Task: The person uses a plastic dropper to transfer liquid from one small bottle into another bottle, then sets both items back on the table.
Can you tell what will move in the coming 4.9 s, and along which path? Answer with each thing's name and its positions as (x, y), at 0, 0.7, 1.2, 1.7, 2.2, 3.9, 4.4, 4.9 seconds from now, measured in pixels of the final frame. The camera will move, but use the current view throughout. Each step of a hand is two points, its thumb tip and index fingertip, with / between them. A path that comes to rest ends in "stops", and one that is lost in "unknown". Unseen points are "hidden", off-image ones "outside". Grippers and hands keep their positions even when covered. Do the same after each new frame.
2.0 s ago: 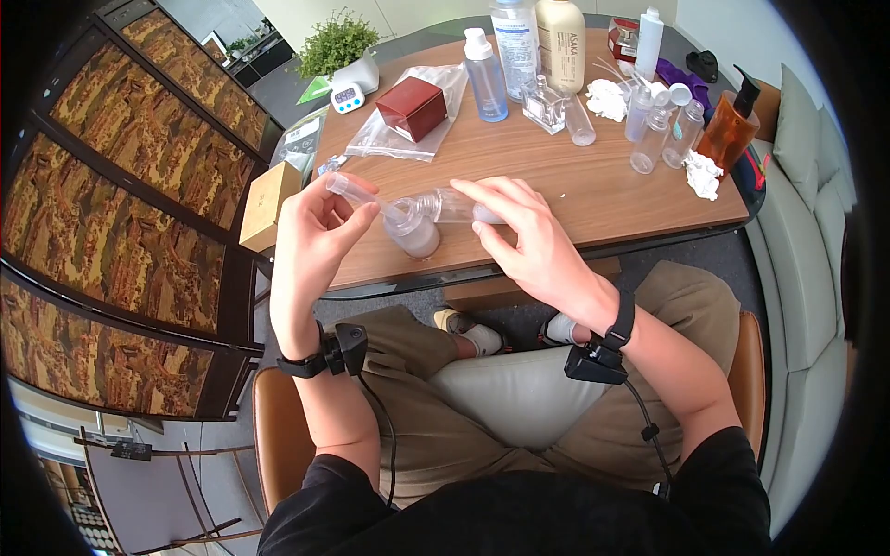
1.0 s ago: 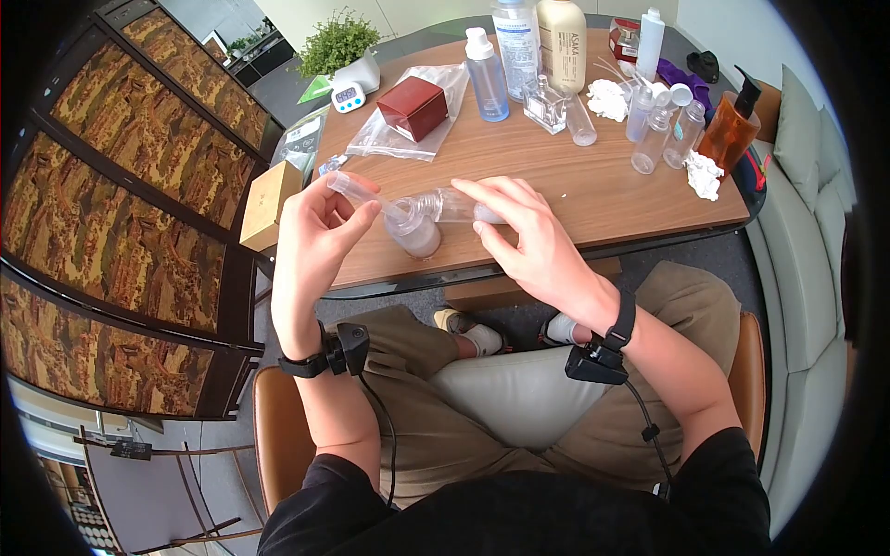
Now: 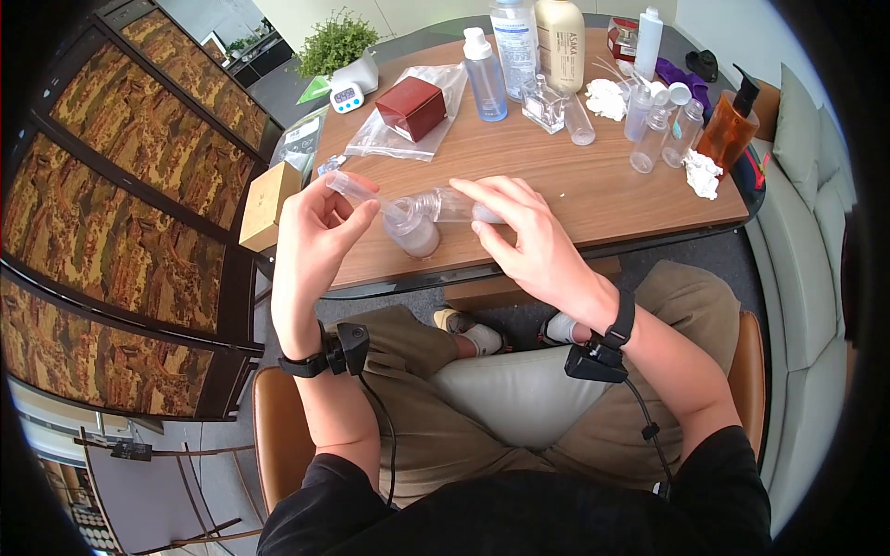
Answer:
clear plastic dropper: (361, 195) (348, 191) (318, 183) (344, 187) (373, 193) stops

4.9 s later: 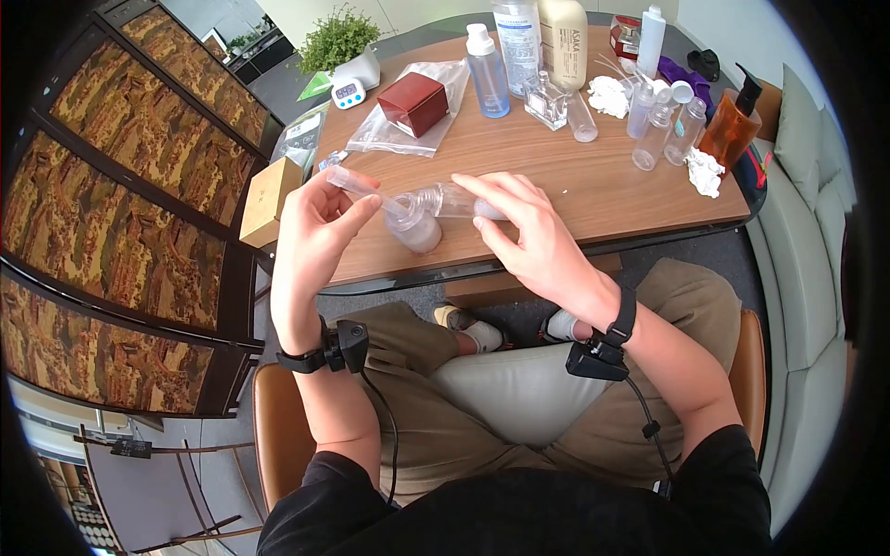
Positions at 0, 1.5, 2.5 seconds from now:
clear plastic dropper: (371, 193) (358, 190) (347, 175)
left hand: (376, 198)/(372, 189) (362, 192)/(361, 183) (332, 169)/(334, 154)

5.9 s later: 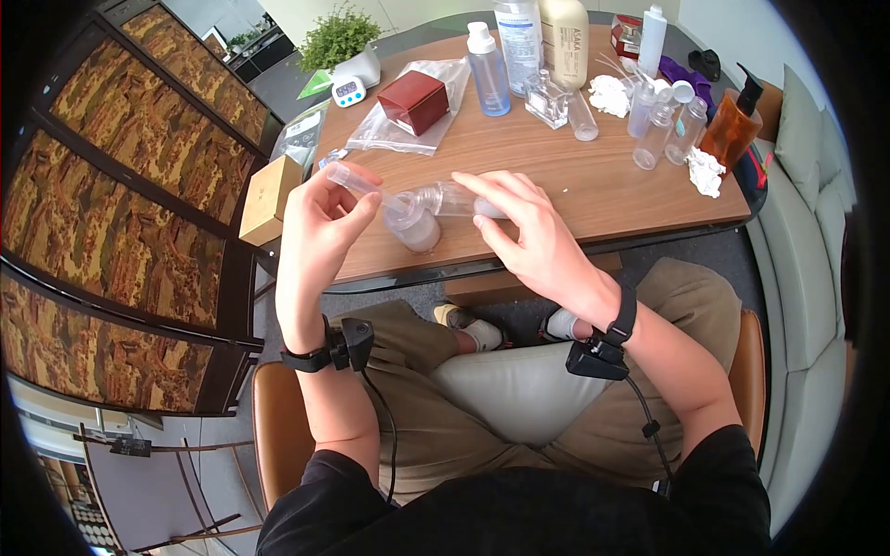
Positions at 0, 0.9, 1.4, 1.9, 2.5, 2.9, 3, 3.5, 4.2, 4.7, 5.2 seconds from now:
clear plastic dropper: (371, 190) (372, 190) (372, 190) (373, 188) (373, 188) (373, 188) (372, 187) (308, 181) (349, 175) stops
left hand: (376, 195)/(375, 186) (376, 196)/(375, 187) (376, 197)/(375, 186) (375, 194)/(375, 186) (376, 195)/(375, 187) (378, 193)/(377, 186) (373, 193)/(374, 184) (293, 173)/(294, 163) (339, 173)/(339, 161) stops

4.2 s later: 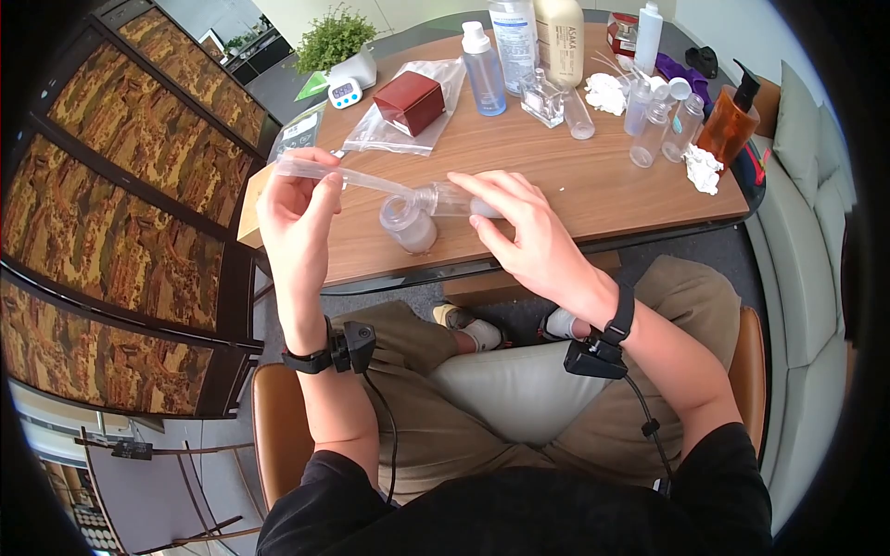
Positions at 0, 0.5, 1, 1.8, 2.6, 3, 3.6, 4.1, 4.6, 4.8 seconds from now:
clear plastic dropper: (345, 177) (348, 179) (344, 179) (337, 179) (330, 179) (326, 179) (317, 181) (324, 183) (361, 187) (369, 191)
left hand: (335, 175)/(335, 163) (335, 177)/(337, 164) (334, 178)/(334, 168) (323, 178)/(322, 168) (316, 176)/(315, 168) (310, 176)/(309, 166) (299, 176)/(302, 165) (312, 178)/(312, 170) (367, 192)/(366, 183) (375, 195)/(374, 187)

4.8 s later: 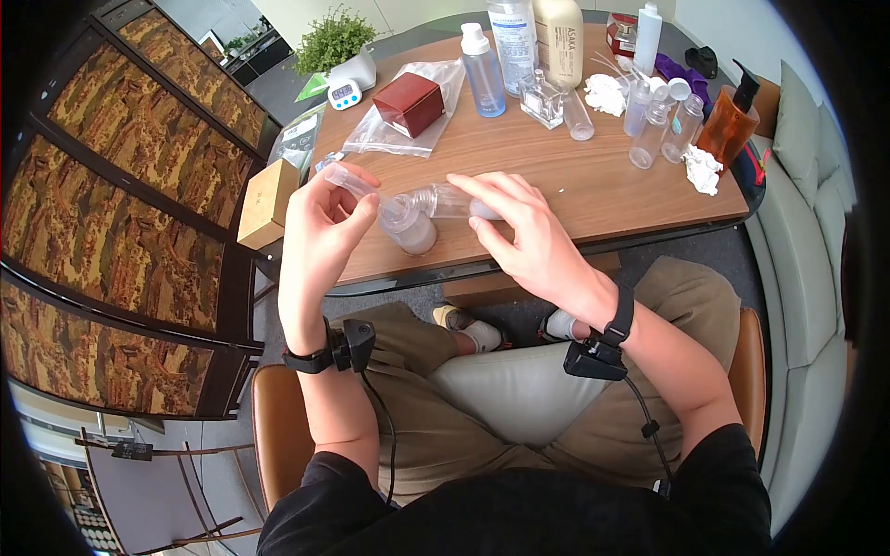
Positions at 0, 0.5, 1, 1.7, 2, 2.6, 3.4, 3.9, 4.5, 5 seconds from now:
clear plastic dropper: (369, 193) (367, 193) (367, 193) (367, 193) (364, 192) (305, 183) (347, 180) (353, 181) (341, 179) (324, 178)
left hand: (374, 197)/(373, 189) (372, 197)/(370, 189) (371, 197)/(370, 191) (372, 196)/(372, 189) (367, 195)/(367, 188) (288, 175)/(291, 163) (331, 172)/(336, 162) (346, 173)/(343, 165) (327, 168)/(329, 160) (301, 170)/(304, 162)

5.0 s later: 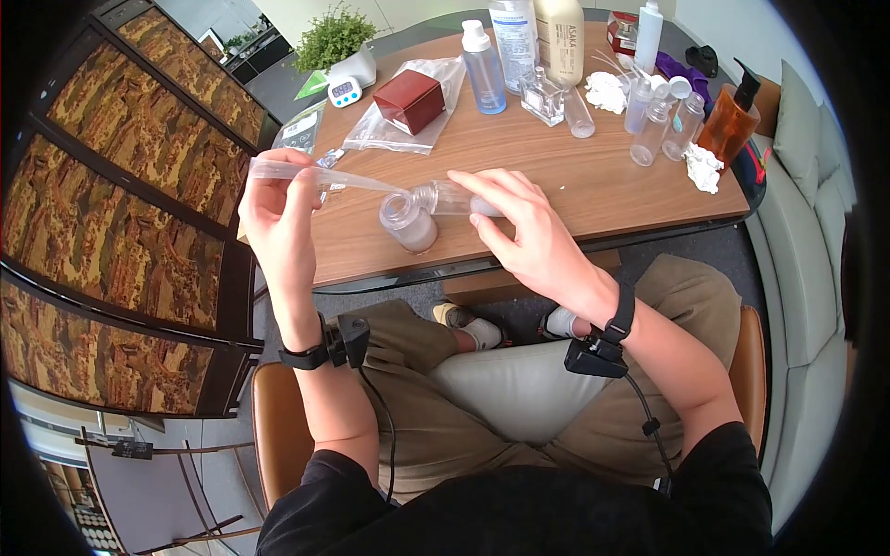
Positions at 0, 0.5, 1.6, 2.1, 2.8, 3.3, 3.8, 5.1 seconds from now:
clear plastic dropper: (324, 175) (312, 179) (368, 189) (367, 191) (367, 190) (347, 188) (327, 176) (353, 175)
left hand: (301, 167)/(304, 159) (295, 169)/(298, 162) (374, 191)/(371, 184) (373, 193)/(371, 189) (373, 191)/(370, 187) (343, 181)/(345, 172) (308, 166)/(311, 158) (345, 168)/(345, 162)

